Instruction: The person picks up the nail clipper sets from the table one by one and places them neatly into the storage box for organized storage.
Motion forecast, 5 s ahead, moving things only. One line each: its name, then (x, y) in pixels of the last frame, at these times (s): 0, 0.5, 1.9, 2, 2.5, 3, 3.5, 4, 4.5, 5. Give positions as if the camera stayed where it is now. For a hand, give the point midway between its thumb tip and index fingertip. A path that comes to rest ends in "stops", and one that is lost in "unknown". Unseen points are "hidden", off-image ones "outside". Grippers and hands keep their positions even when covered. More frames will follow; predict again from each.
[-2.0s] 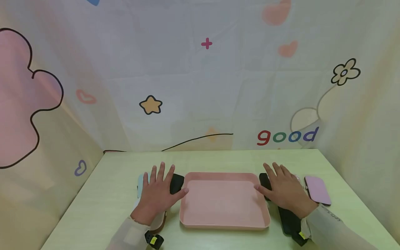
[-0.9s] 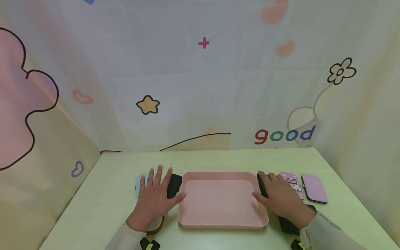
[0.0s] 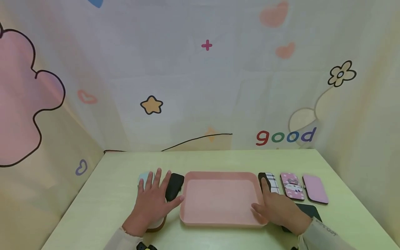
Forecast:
white square nail clipper case with brown label: (154, 218) (154, 218) (154, 218) (154, 218) (151, 211) (151, 211) (153, 210) (158, 205) (167, 198) (177, 191)

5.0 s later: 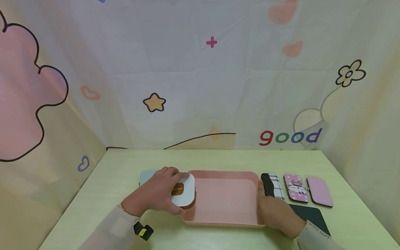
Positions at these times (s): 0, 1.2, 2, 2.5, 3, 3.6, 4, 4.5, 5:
white square nail clipper case with brown label: (179, 190) (201, 183) (203, 187) stops
left hand: (189, 188) (209, 181) (211, 186) (211, 189) (211, 190) (210, 188) (209, 189) (201, 183) (189, 178)

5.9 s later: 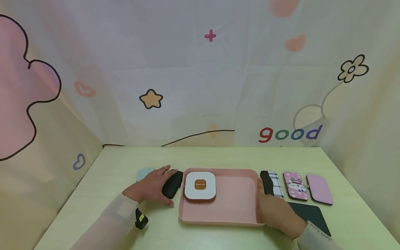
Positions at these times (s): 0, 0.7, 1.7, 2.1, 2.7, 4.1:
small black nail clipper case: (172, 184) (174, 183) (174, 184) (173, 183) (172, 181) (212, 178)
left hand: (179, 182) (183, 182) (180, 183) (179, 182) (179, 177) (213, 174)

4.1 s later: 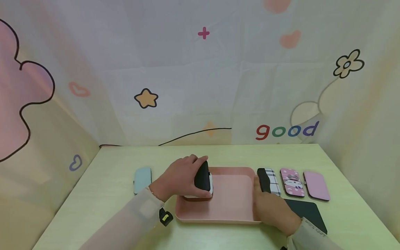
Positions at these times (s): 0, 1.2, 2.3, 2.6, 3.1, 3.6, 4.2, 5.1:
small black nail clipper case: (201, 178) (221, 181) (225, 187) stops
left hand: (209, 172) (228, 176) (231, 184) (231, 186) (228, 187) (228, 187) (228, 184) (193, 172)

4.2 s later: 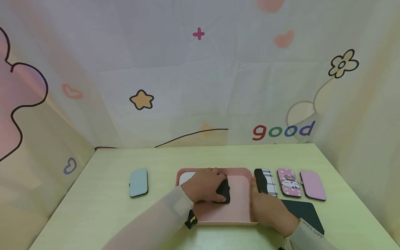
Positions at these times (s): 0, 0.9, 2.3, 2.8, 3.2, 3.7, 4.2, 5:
light blue nail clipper case: (139, 183) (139, 183) (140, 181) (142, 184) (145, 187) (155, 185) (169, 184) (197, 182)
left hand: (225, 185) (190, 173) (150, 178) (151, 180) (155, 183) (165, 181) (178, 181) (204, 179)

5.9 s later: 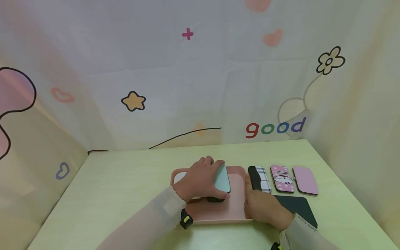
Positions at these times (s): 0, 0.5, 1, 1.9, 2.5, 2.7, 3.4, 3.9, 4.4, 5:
light blue nail clipper case: (221, 180) (229, 181) (234, 183) (238, 186) (238, 187) (238, 187) (238, 186) stops
left hand: (226, 175) (233, 177) (238, 178) (241, 182) (243, 185) (243, 186) (237, 187) (238, 185) (232, 179) (214, 172)

